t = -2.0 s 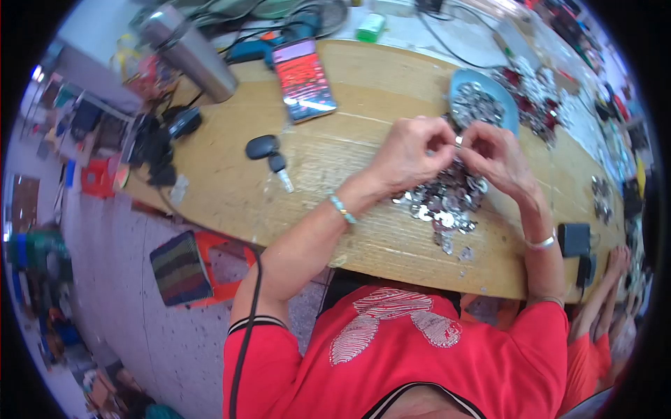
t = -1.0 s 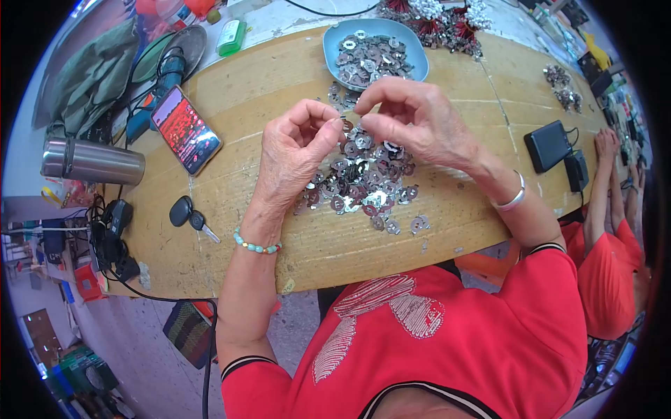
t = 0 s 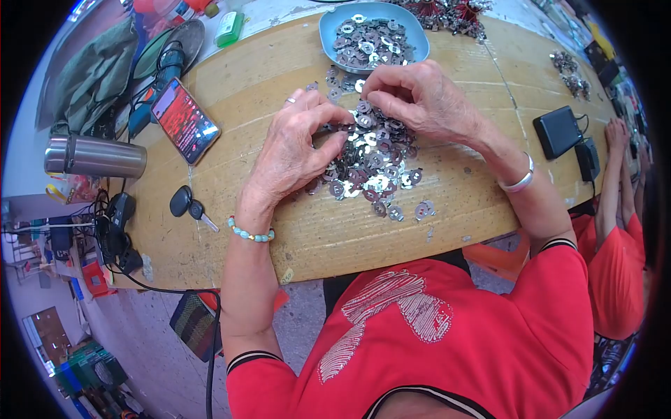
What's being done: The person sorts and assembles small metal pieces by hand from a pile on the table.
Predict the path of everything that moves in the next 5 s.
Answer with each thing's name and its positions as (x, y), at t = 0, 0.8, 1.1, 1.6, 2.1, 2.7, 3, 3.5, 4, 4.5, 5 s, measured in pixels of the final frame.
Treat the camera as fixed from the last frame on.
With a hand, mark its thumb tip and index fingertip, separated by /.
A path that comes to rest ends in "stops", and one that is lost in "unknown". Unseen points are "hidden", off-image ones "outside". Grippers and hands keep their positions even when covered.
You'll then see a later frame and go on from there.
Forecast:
small round metal piece: (364, 103) (350, 111) (364, 92) hidden hidden hidden hidden hidden hidden hidden hidden
left hand: (336, 138)/(344, 121) (341, 117)/(337, 113) (341, 124)/(342, 113) (334, 140)/(342, 125) (336, 133)/(338, 126) (342, 127)/(339, 121) (345, 127)/(340, 123) (334, 136)/(345, 122) (341, 136)/(349, 122) (347, 119)/(344, 107) (380, 175)/(374, 150)
right hand: (374, 98)/(370, 95) (362, 118)/(365, 113) (369, 93)/(374, 101) (371, 93)/(362, 98) (373, 119)/(367, 113) (370, 122)/(365, 113) (371, 121)/(368, 113) (398, 42)/(390, 29) (375, 95)/(366, 90) (363, 118)/(360, 110) (411, 34)/(407, 29)

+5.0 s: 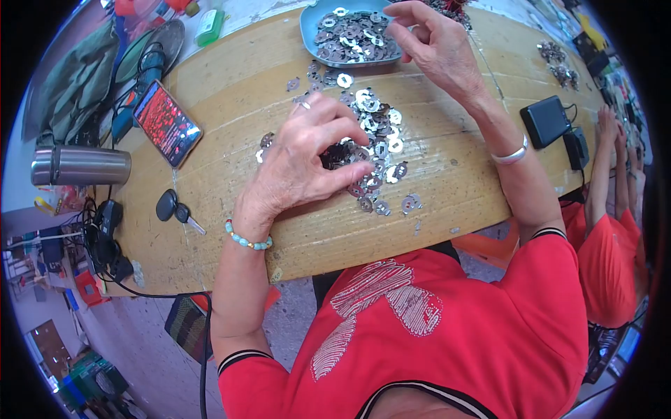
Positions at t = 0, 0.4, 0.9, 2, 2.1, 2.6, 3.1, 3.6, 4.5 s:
small round metal piece: hidden hidden (367, 107) (349, 116) (350, 107) hidden hidden hidden hidden
small round metal piece: hidden hidden hidden hidden hidden hidden (340, 135) (365, 51) hidden
pile of small metal discs: (362, 147) (359, 145) (345, 153) stops
left hand: (365, 170)/(358, 145) (337, 122)/(336, 112) (306, 104)/(303, 98) (338, 122)/(331, 116) (334, 121)/(329, 113) (304, 110)/(315, 98) (297, 111)/(306, 104) (316, 136)/(309, 121) (327, 136)/(325, 127)
right hand: (394, 26)/(390, 21) (384, 92)/(380, 86) (374, 108)/(381, 100) (355, 115)/(351, 114) (358, 103)/(356, 102) (354, 123)/(350, 111) (352, 136)/(348, 123) (368, 62)/(365, 51) (349, 132)/(345, 122)

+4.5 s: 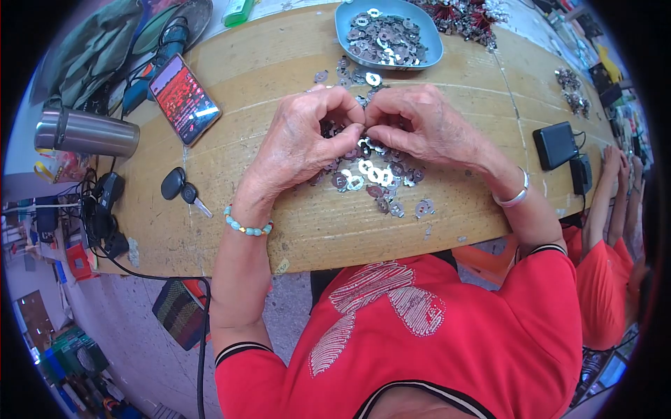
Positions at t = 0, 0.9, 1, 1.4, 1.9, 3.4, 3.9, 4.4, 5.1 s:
left hand: (354, 132)/(352, 123) (341, 129)/(338, 119) (341, 131)/(339, 119) (341, 129)/(338, 120) (343, 124)/(339, 118) (337, 130)/(343, 123) (347, 116)/(348, 110) (351, 118)/(354, 111) (346, 108)/(355, 103)
right hand: (376, 131)/(372, 121) (388, 146)/(379, 126) (384, 149)/(376, 128) (382, 149)/(382, 135) (384, 150)/(381, 136) (407, 64)/(398, 53) (368, 130)/(362, 111) (371, 121)/(367, 113) (373, 108)/(367, 107)

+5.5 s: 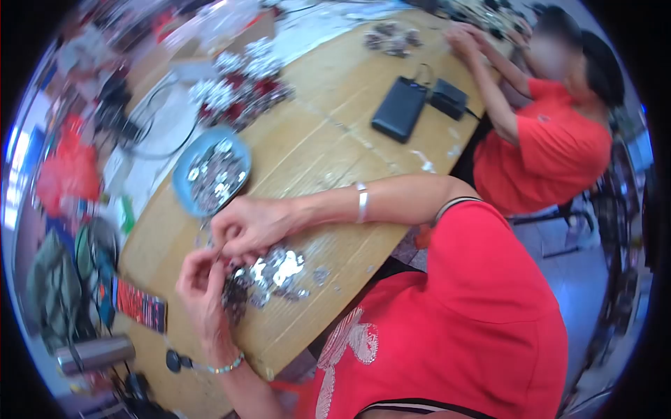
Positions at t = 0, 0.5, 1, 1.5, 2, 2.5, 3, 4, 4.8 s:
left hand: (220, 261)/(215, 252) (219, 256)/(215, 249) (216, 254)/(213, 249) (220, 254)/(217, 247) (226, 259)/(226, 248) (226, 263)/(225, 251) (226, 258)/(227, 249) (195, 230)/(194, 223) (501, 234)/(503, 235)
right hand: (228, 252)/(228, 255) (229, 250)/(226, 247) (227, 262)/(221, 244) (227, 255)/(230, 242) (211, 252)/(194, 232) unknown

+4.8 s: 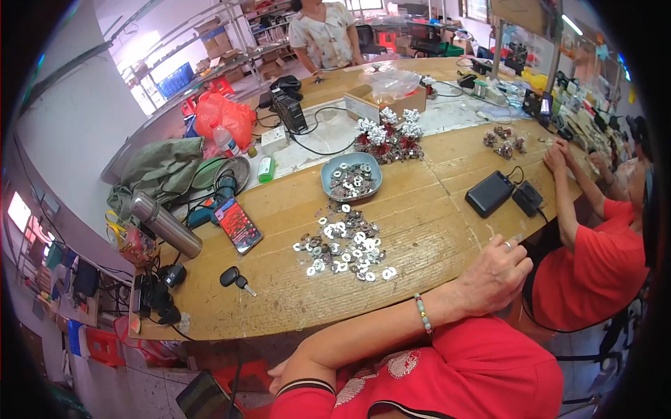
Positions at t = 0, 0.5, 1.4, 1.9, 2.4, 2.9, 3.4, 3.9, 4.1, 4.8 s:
left hand: (521, 276)/(520, 273) (522, 291)/(523, 287) (478, 302)/(480, 292) (325, 247)/(305, 230) (333, 230)/(329, 215) (328, 210)/(327, 202) (327, 215)/(330, 211) (338, 218)/(340, 214) (343, 221)/(344, 217) (333, 216)/(334, 206)
right hand: (290, 386)/(284, 403) (313, 390)/(301, 396) (373, 362)/(363, 355) (376, 274)/(367, 265) (361, 224)/(354, 215) (362, 219)/(358, 215) (361, 219)/(359, 215) (362, 211)/(358, 211) (364, 210)/(360, 209) (354, 210)/(355, 207)

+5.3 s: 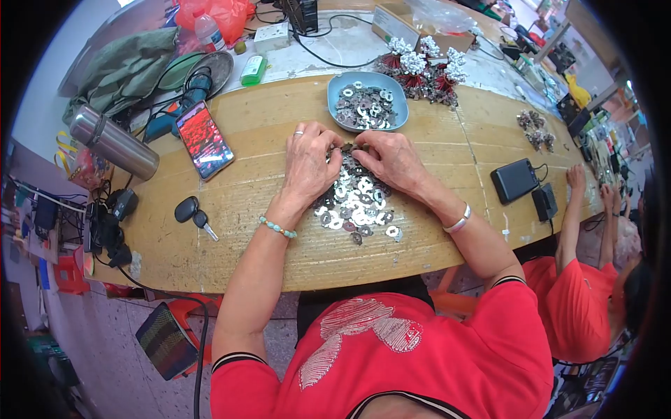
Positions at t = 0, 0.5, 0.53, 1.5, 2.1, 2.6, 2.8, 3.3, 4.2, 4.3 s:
small round metal piece: (349, 151) (360, 147) (361, 147) (382, 153) (383, 126) hidden hidden hidden hidden hidden
small round metal piece: hidden hidden hidden hidden hidden hidden hidden (356, 156) (361, 145) (366, 146)
left hand: (335, 151)/(336, 144) (339, 152)/(341, 144) (339, 152)/(341, 144) (359, 152)/(356, 151) (349, 150)/(349, 147) (339, 154)/(339, 147) (338, 154)/(338, 148) (345, 157)/(347, 150) (351, 145)/(349, 144) (348, 144)/(347, 141)
right hand: (358, 154)/(361, 147) (363, 147)/(365, 156) (364, 146)/(365, 156) (384, 157)/(393, 163) (384, 124)/(379, 122) (377, 147)/(375, 141) (367, 164)/(366, 150) (367, 163)/(367, 155) (372, 154)/(373, 149) (375, 149)/(376, 145)

